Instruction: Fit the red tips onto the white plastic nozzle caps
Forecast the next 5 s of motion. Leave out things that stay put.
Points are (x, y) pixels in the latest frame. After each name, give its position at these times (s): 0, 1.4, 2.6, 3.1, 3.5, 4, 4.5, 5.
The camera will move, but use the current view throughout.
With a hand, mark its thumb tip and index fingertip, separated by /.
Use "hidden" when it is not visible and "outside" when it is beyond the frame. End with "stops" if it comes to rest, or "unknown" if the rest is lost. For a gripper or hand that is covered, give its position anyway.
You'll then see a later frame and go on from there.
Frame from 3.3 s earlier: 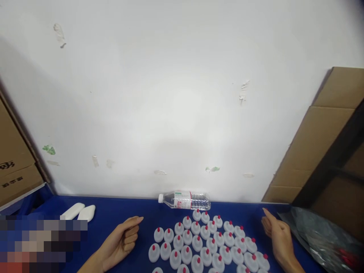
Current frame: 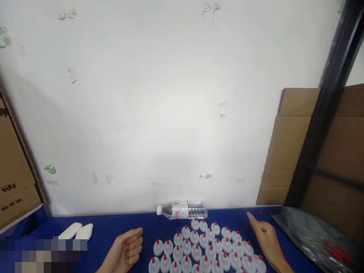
right hand: (248, 214)/(265, 231) (243, 214)/(245, 213) (242, 215)/(242, 209) (239, 214)/(240, 210) unknown

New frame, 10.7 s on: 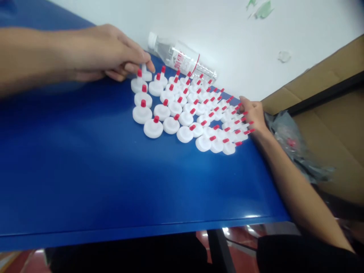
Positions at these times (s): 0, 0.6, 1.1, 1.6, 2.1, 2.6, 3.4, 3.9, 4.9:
white plastic nozzle cap: (146, 74) (135, 40) (221, 114) (260, 161) (238, 170) (233, 149) (223, 187) (192, 183) (181, 178)
small red tip: hidden (131, 15) (161, 53) hidden hidden hidden hidden hidden hidden
small red tip: (139, 74) (139, 74) (139, 74) (139, 74) (139, 74) (139, 74) (139, 74) (139, 74) (142, 60)
left hand: (145, 59)/(151, 74) (138, 14)/(141, 36) (212, 138)/(218, 144) unknown
right hand: (239, 99)/(238, 103) (267, 82)/(261, 82) (281, 159)/(296, 115) unknown

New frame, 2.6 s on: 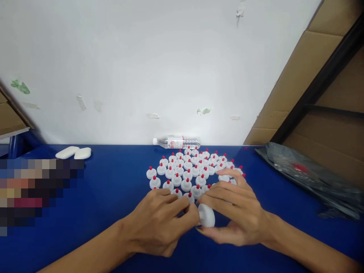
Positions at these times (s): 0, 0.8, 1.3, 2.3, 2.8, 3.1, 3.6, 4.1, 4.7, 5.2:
white plastic nozzle cap: (206, 216) (204, 246) (195, 249) (191, 246) (191, 230) stops
white plastic nozzle cap: (151, 174) (151, 174) (151, 174) (151, 174) (156, 177) (161, 186) (170, 201) (173, 207) (194, 202) (201, 208)
small red tip: (151, 168) (151, 168) (151, 168) (153, 168) (154, 168) hidden hidden hidden (181, 194) hidden
left hand: (188, 216)/(192, 221) (153, 160)/(143, 170) (143, 173)/(140, 165) (154, 164)/(146, 168) (160, 165)/(148, 175) (168, 170)/(149, 189) (183, 183)/(172, 207) (186, 188)/(167, 210) (194, 195)/(185, 205) (195, 199)/(184, 220)
right hand: (200, 222)/(200, 208) (214, 246)/(195, 246) (193, 258)/(181, 235) (192, 268)/(185, 249) (197, 235)/(187, 225) (198, 223)/(182, 208) (200, 202)/(186, 194) (197, 210)/(201, 213) (193, 237)/(195, 193) (198, 212)/(195, 197)

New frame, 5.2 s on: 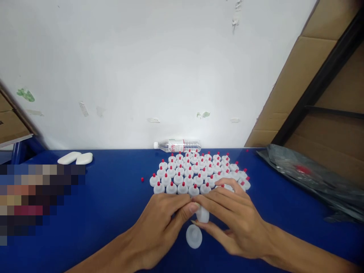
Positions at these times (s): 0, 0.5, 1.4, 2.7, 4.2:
white plastic nozzle cap: (202, 213) (212, 183) (204, 205) (205, 220) hidden
white plastic nozzle cap: (154, 180) (154, 180) (154, 180) (154, 180) (202, 215)
left hand: (196, 204)/(185, 227) (161, 164)/(149, 190) (144, 166)/(141, 169) (150, 164)/(143, 174) (192, 206)/(182, 224)
right hand: (200, 218)/(196, 202) (211, 187)/(206, 179) (202, 214)/(205, 212) (202, 214)/(200, 214) (201, 218)/(196, 204)

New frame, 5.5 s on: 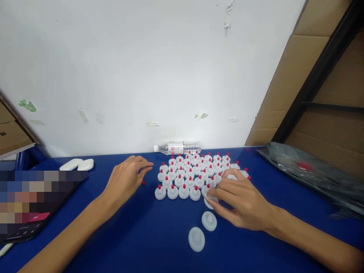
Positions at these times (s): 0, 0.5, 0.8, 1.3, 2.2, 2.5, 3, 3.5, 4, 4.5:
white plastic nozzle cap: (209, 221) (209, 221) (209, 224) (210, 233) stops
white plastic nozzle cap: (211, 200) (209, 202) (207, 206) (210, 215) stops
white plastic nozzle cap: (160, 193) (160, 193) (160, 193) (160, 193) (204, 216) (206, 223) (213, 190) (215, 197) (214, 200) (214, 202)
small red tip: (159, 187) (159, 187) (159, 187) (159, 187) (191, 213) hidden hidden hidden hidden hidden
left hand: (149, 167)/(153, 168) (148, 170)/(152, 174) (148, 174)/(151, 178) (154, 171)/(151, 180) (196, 216)/(192, 214) (195, 220)/(185, 236) (155, 174)/(149, 181) (158, 189)/(147, 198) (167, 188)/(163, 189) (176, 192)/(170, 189)
right hand: (211, 198)/(209, 198) (210, 201)/(207, 203) (208, 205)/(206, 206) (209, 204)/(206, 206) (206, 240)/(200, 204) (204, 231)/(201, 210) (214, 193)/(209, 189) (213, 193)/(212, 195) (212, 200)/(214, 205) (211, 191)/(216, 199)

